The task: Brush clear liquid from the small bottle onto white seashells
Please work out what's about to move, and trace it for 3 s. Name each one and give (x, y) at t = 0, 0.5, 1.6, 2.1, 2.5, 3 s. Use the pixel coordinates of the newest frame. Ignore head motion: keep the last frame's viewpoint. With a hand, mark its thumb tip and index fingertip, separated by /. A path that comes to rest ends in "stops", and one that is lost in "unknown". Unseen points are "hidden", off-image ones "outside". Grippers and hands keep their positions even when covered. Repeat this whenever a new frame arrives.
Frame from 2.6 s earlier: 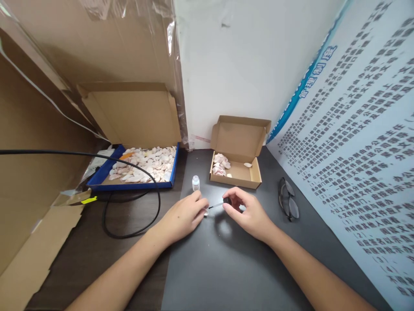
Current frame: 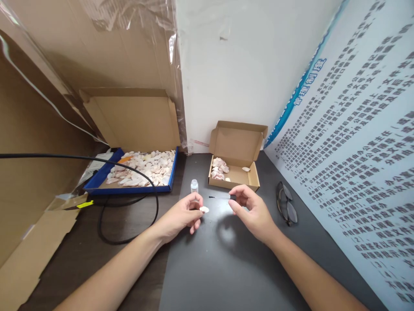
black cap with brush: (232, 198) (229, 200) (253, 179) (259, 174) (237, 177) (201, 172)
left hand: (210, 212)/(201, 208) (213, 217)/(209, 212) (227, 166)/(225, 162) (220, 163)/(220, 165) (186, 178)/(188, 170) (194, 197)/(194, 181)
right hand: (229, 201)/(230, 197) (227, 203)/(228, 200) (250, 180)/(254, 179) (259, 174)/(260, 175) (234, 178)/(234, 176) (201, 177)/(198, 172)

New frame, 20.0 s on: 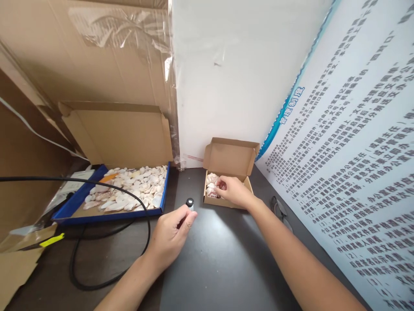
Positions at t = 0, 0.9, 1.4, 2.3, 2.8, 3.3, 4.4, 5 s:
white seashell: hidden hidden hidden hidden hidden (207, 223) hidden (179, 211)
left hand: (193, 213)/(184, 229) (197, 214)/(193, 222) (192, 210)/(188, 219) (185, 207)/(184, 208) (185, 206)/(183, 207) (189, 215)/(190, 211) (195, 230)/(192, 237) (182, 213)/(176, 218)
right hand: (213, 188)/(217, 189) (231, 187)/(231, 186) (235, 189)/(236, 183) (238, 193)/(238, 188) (237, 187)/(239, 183) (208, 231)/(205, 223) (191, 206)/(190, 198) (193, 199)/(188, 194)

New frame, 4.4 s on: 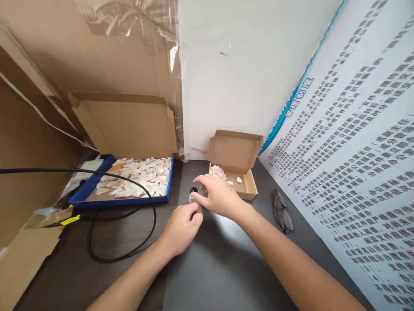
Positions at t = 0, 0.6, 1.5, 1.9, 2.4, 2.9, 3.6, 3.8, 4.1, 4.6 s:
black cap with brush: (193, 190) (196, 184) (202, 177) stops
left hand: (199, 216)/(195, 222) (187, 201)/(181, 205) (195, 199)/(191, 198) (195, 199)/(192, 198) (195, 200)/(193, 200) (195, 200)/(192, 200) (197, 197)/(190, 200) (197, 198)/(190, 200) (196, 198)/(190, 200) (195, 202)/(191, 202)
right hand: (195, 194)/(194, 187) (197, 188)/(193, 183) (203, 181)/(199, 176) (201, 182)/(198, 179) (200, 182)/(200, 180) (199, 183)/(202, 182) (201, 181)/(203, 179) (199, 184)/(201, 182) (201, 181)/(204, 180) (198, 182)/(207, 184)

